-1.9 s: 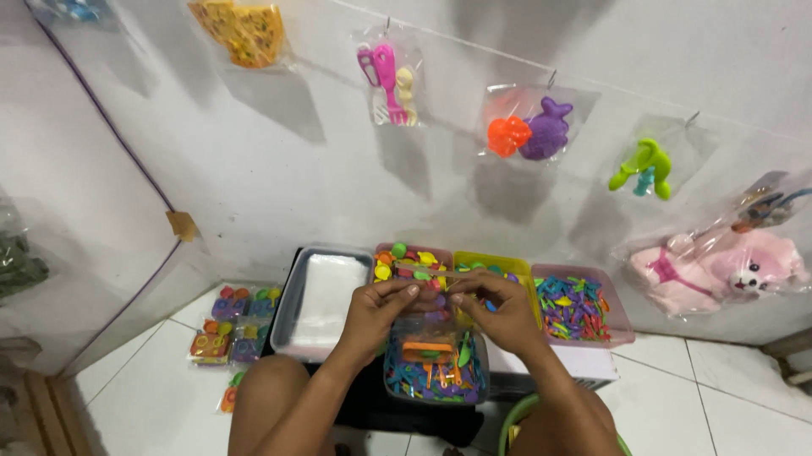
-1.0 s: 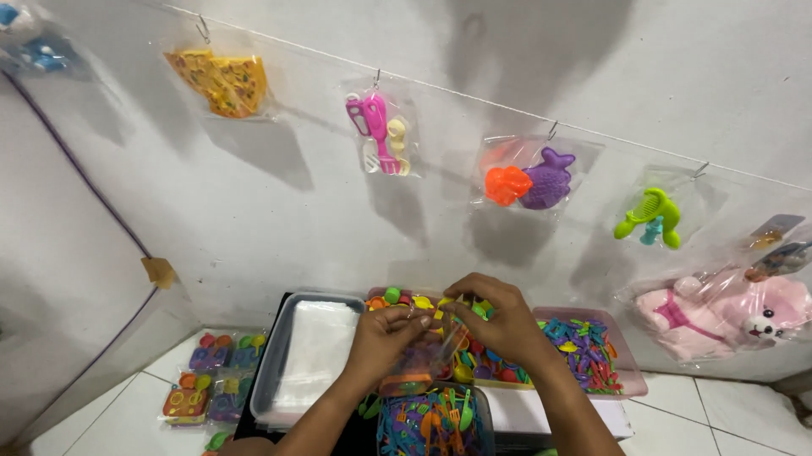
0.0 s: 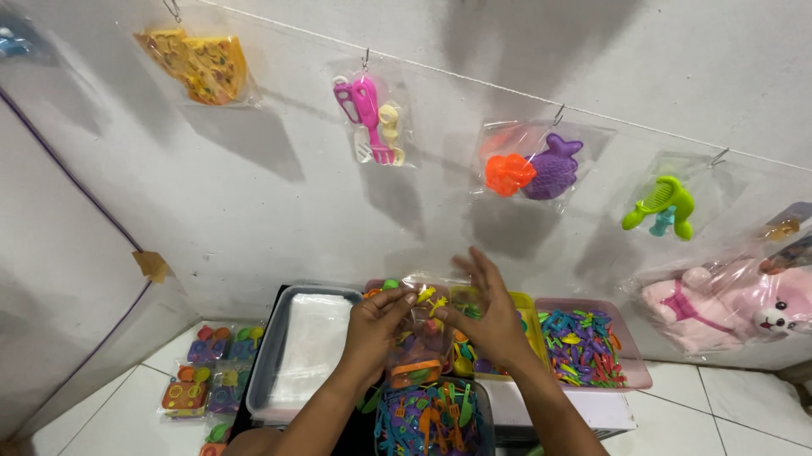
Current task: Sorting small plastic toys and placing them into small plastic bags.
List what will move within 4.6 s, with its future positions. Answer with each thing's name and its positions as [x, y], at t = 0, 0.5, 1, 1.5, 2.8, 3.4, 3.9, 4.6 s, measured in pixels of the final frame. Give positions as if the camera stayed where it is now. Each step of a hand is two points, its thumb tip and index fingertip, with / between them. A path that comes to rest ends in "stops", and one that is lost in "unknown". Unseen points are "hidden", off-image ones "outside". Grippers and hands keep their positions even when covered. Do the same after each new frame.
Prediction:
clear plastic bag with orange toy stove: [422, 334] [439, 326] [442, 323] [443, 321] [443, 303] [444, 295] stops
small yellow plastic toy: [433, 300] [444, 295] [442, 305] [435, 305] [441, 319] stops
left hand: [410, 302]/[417, 293] [427, 343]/[438, 334] [433, 350]/[442, 326] [432, 342]/[443, 327] [433, 342]/[437, 323] [432, 338]/[436, 324] [435, 343]/[438, 322] [426, 340]/[432, 310]
right hand: [441, 317]/[463, 256] [471, 289]/[457, 278] [461, 298]/[454, 293] [450, 304]/[442, 298] [452, 304]/[446, 299] stops

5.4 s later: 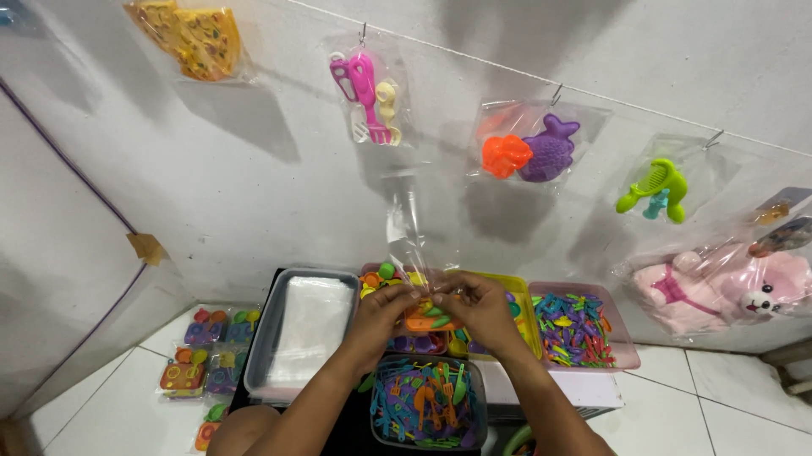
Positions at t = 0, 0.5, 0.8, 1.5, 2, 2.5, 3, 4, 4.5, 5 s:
clear plastic bag with orange toy stove: [422, 269] [428, 261] [439, 270] [435, 284] [429, 304] [421, 312] [430, 309] [386, 294] [376, 291] [402, 304]
left hand: [414, 298]/[424, 294] [422, 297]/[423, 296] [415, 293]/[418, 314] [407, 289]/[411, 283] [406, 289]/[412, 283] [408, 294]/[403, 272] [432, 310]/[391, 257] [365, 266]/[375, 260] [371, 273]/[376, 263] [413, 305]/[411, 296]
right hand: [438, 300]/[438, 293] [451, 281]/[444, 278] [452, 281]/[450, 277] [453, 293]/[445, 285] [449, 295]/[445, 286] [444, 296]/[443, 285] [446, 288]/[443, 278] [401, 354]/[395, 349] [408, 348]/[404, 343] [494, 274]/[497, 263]

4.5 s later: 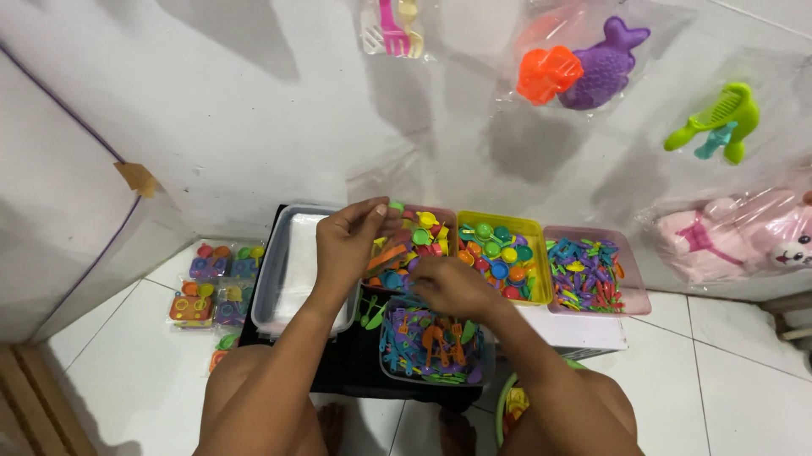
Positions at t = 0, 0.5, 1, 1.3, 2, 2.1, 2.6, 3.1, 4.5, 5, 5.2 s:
clear plastic bag with orange toy stove: [387, 231] [414, 245] [442, 273] [442, 273] [442, 268] [442, 267] [438, 268] [444, 267] [456, 273] [449, 271] [448, 271]
blue toy utensil set: hidden [488, 225] [490, 221] [473, 231] [454, 254] [454, 254] [446, 252] [459, 243] [476, 239] [461, 255] [458, 256]
left hand: [382, 210]/[387, 200] [427, 246]/[425, 237] [454, 276]/[455, 267] [455, 273]/[454, 265] [451, 268]/[449, 265] [451, 267]/[449, 265] [452, 264]/[449, 267] [451, 265]/[448, 260] [454, 280]/[457, 273] stops
right hand: [419, 290]/[414, 285] [516, 216]/[520, 204] [525, 209]/[532, 197] [505, 222]/[512, 208] [480, 239]/[479, 230] [480, 239]/[477, 235] [465, 244]/[459, 236] [482, 238]/[480, 219] [500, 225]/[505, 207] [483, 238]/[482, 228] [482, 242]/[479, 233]

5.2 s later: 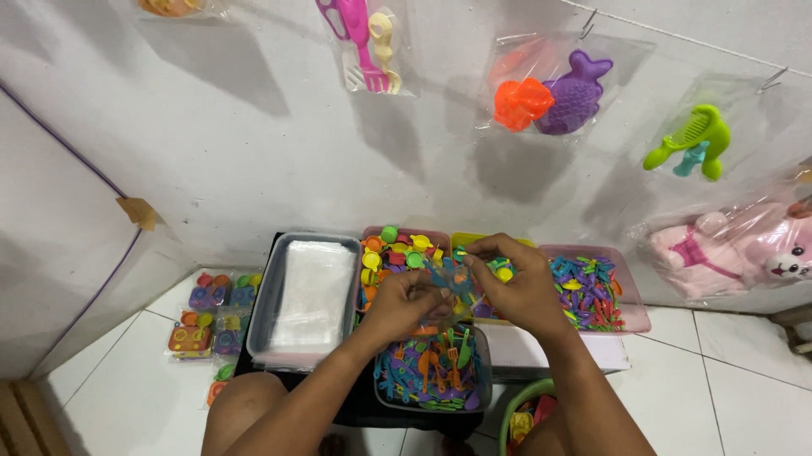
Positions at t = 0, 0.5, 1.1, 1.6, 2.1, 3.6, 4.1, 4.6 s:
clear plastic bag with orange toy stove: [440, 291] [437, 290] [455, 280] [456, 268] [452, 260] [431, 251] [409, 230] [417, 241]
blue toy utensil set: [448, 276] [445, 276] [455, 293] [455, 267] [445, 265] [430, 251] [417, 235] [418, 238]
left hand: [447, 296]/[448, 296] [443, 283]/[445, 289] [448, 297]/[447, 289] [450, 309]/[449, 291] [448, 306]/[448, 300] [428, 276]/[440, 272] [404, 255]/[414, 252] [405, 254]/[417, 258]
right hand: [472, 261]/[467, 254] [463, 267]/[458, 248] [479, 248]/[475, 230] [468, 265]/[466, 253] [465, 274]/[464, 252] [462, 261]/[463, 236] [446, 277]/[446, 243] [449, 280]/[446, 252]

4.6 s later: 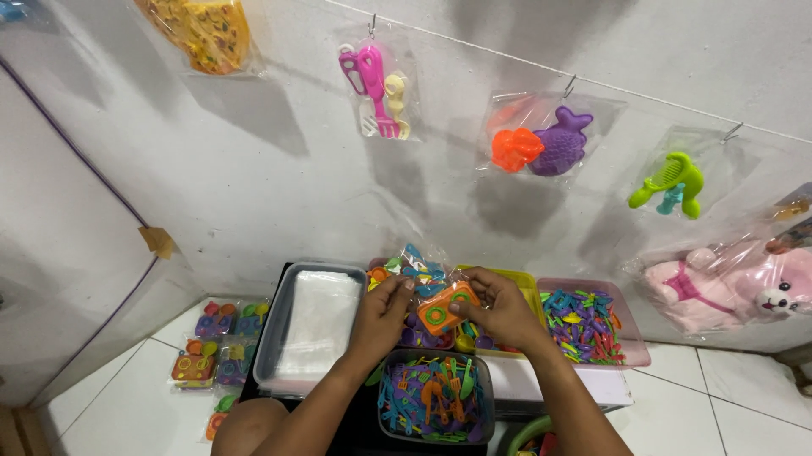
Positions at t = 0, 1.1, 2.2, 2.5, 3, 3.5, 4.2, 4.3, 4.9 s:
clear plastic bag with orange toy stove: [421, 272] [404, 272] [399, 280] [399, 279] [411, 289] [411, 284] [409, 279] [404, 277] [419, 248]
blue toy utensil set: [422, 270] [415, 290] [411, 302] [411, 298] [416, 300] [415, 299] [416, 294] [414, 295] [427, 278]
left hand: [411, 285]/[421, 289] [404, 279]/[403, 271] [399, 274]/[411, 263] [399, 272]/[403, 264] [413, 284]/[413, 275] [412, 281]/[411, 274] [407, 282]/[403, 278] [410, 279]/[404, 275] [413, 280]/[407, 264]
right hand: [452, 310]/[449, 283] [449, 298]/[443, 288] [447, 288]/[431, 286] [443, 284]/[425, 283] [446, 288]/[429, 280] [445, 285]/[433, 270] [446, 284]/[431, 271] [447, 284]/[431, 269] [463, 274]/[444, 264]

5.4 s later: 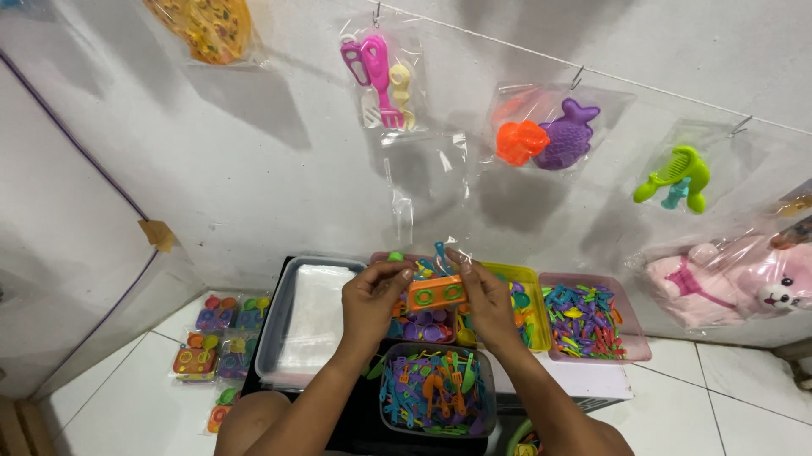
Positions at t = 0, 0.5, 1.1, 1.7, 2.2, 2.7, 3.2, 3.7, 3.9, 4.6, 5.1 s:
clear plastic bag with orange toy stove: [429, 234] [406, 247] [409, 251] [403, 260] [410, 267] [424, 253] [424, 265] [420, 267] [418, 268] [417, 275] [435, 286]
blue toy utensil set: [433, 265] [424, 279] [419, 284] [421, 289] hidden hidden hidden hidden hidden hidden hidden
small blue toy pan: hidden hidden hidden hidden hidden hidden hidden hidden hidden [513, 287] [532, 222]
left hand: [410, 273]/[409, 265] [411, 269]/[414, 263] [407, 268]/[408, 266] [419, 272]/[414, 282] [427, 282]/[419, 287] [419, 274]/[421, 278] [410, 274]/[418, 263] [405, 266]/[410, 260] [406, 266]/[409, 259] [408, 267]/[407, 262] [430, 282]/[433, 276]
right hand: [467, 266]/[450, 253] [452, 273]/[432, 267] [454, 276]/[428, 278] [442, 282]/[421, 280] [452, 272]/[431, 261] [449, 271]/[438, 258] [434, 287]/[436, 277] [520, 260]/[520, 255] [525, 287]/[525, 283] [517, 288]/[512, 281] [540, 218]/[547, 206]

